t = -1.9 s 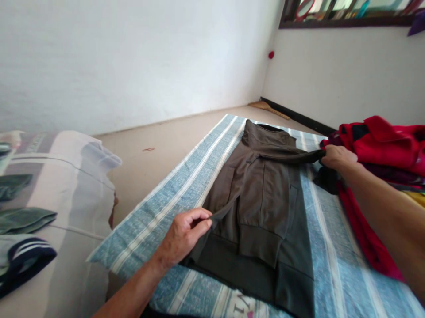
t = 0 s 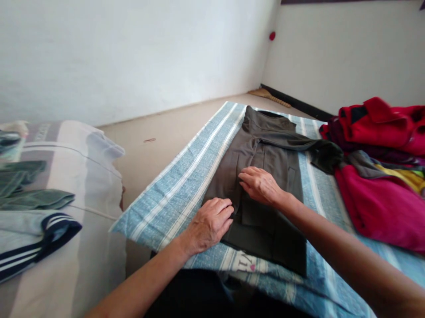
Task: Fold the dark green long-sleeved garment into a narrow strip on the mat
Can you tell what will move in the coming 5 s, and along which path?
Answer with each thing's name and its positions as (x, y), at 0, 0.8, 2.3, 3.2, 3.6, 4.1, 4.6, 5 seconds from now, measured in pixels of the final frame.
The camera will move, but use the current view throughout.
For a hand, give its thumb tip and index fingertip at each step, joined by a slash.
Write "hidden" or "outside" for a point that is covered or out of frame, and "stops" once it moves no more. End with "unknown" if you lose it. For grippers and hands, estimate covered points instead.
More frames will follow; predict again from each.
dark green long-sleeved garment: (263, 173) (263, 175) (253, 175) (253, 171) (254, 170) (252, 169) stops
left hand: (230, 219)/(235, 212) (228, 221)/(237, 212) (239, 172)/(234, 160) (241, 185)/(238, 169) (239, 190)/(238, 173) (241, 165)/(233, 155) (242, 156)/(235, 150) (238, 143)/(238, 141)
right hand: (242, 181)/(242, 182) (263, 203)/(256, 200) (245, 149)/(242, 148) stops

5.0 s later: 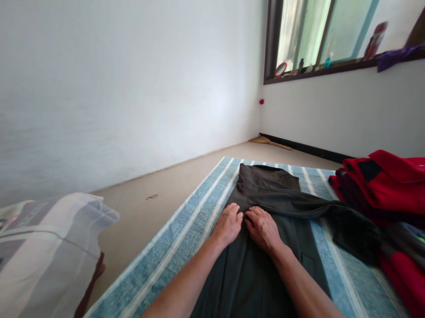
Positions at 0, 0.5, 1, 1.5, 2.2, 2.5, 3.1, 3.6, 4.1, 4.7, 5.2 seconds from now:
dark green long-sleeved garment: (258, 251) (256, 252) (255, 250) (252, 242) (248, 256) (248, 259) (247, 260) stops
left hand: (237, 214)/(238, 209) (226, 221)/(218, 227) (223, 222)/(217, 226) (226, 223)/(218, 225) (226, 222)/(220, 226) stops
right hand: (248, 220)/(244, 218) (247, 220)/(244, 219) (247, 220)/(244, 219) (248, 218)/(244, 217) (254, 228)/(254, 229) (249, 229)/(249, 235) (243, 226)/(243, 230) (239, 218)/(237, 220) (237, 216)/(227, 219) (233, 216)/(224, 220) (235, 214)/(225, 218)

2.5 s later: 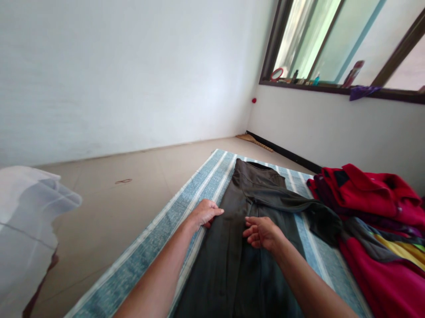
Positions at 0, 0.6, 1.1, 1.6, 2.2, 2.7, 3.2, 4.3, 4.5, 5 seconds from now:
right hand: (246, 219)/(246, 224) (241, 216)/(242, 219) (238, 209)/(235, 211) (237, 206)/(227, 209) (233, 207)/(225, 210) (235, 205)/(224, 208) (238, 203)/(224, 204) (238, 201)/(225, 203) stops

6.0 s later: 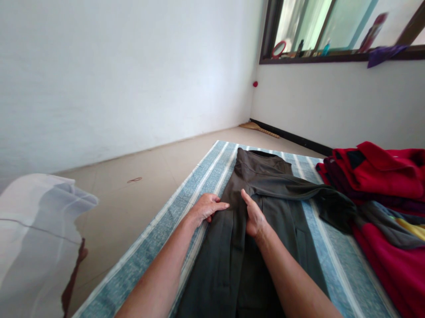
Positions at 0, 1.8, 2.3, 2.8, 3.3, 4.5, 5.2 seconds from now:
dark green long-sleeved garment: (247, 240) (251, 238) (252, 238) (252, 238) (252, 233) (254, 227) (252, 232)
left hand: (232, 204)/(223, 207) (224, 204)/(217, 210) (225, 205)/(219, 209) (226, 206)/(222, 206) (226, 206)/(221, 203) (244, 219)/(238, 201) (244, 207)/(242, 198)

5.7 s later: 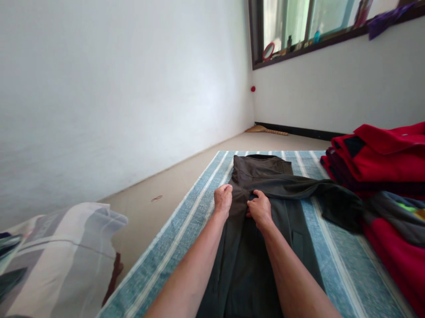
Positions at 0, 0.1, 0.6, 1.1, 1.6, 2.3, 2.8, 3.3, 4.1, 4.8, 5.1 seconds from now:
dark green long-sleeved garment: (250, 237) (250, 235) (251, 223) (256, 219) (260, 212) (264, 212) (263, 212) (263, 209) (263, 211) (259, 209) (258, 208)
left hand: (232, 186)/(236, 188) (233, 186)/(237, 187) (235, 182)/(239, 180) (240, 184)/(243, 181) (240, 185)/(245, 181) (242, 185)/(244, 182) (245, 187)/(246, 183) (247, 187)/(247, 184) (249, 188)/(246, 182) (244, 185)/(244, 180) (241, 188)/(243, 180)
right hand: (247, 201)/(251, 190) (247, 200)/(251, 190) (248, 201)/(252, 193) (242, 190)/(243, 190) (258, 166)/(260, 169) (293, 180)/(298, 185) (296, 191)/(302, 194) (244, 161)/(246, 160) (238, 159)/(241, 157) (233, 170)/(234, 166) (232, 167)/(234, 166)

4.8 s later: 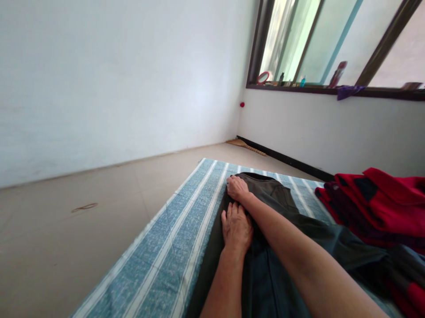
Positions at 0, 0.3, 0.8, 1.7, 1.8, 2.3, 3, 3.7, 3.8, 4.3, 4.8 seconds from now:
dark green long-sleeved garment: (260, 251) (259, 250) (262, 245) (261, 252) (261, 252) (258, 253) (265, 252) (260, 269) (260, 269) (261, 296) outside
left hand: (245, 215)/(243, 205) (241, 218)/(241, 205) (241, 217)/(241, 206) (245, 218)/(243, 207) (246, 218)/(244, 208) (245, 219)/(243, 207) (241, 213)/(242, 204) (232, 200)/(231, 195) (232, 200)/(231, 195) (236, 217)/(240, 220) outside
right hand: (225, 188)/(227, 183) (226, 185)/(227, 184) (245, 182)/(242, 181) (237, 178)/(239, 173) (236, 178)/(239, 174) (225, 188)/(226, 182) (278, 218)/(272, 214) (254, 295)/(250, 272) (250, 303)/(248, 280) outside outside

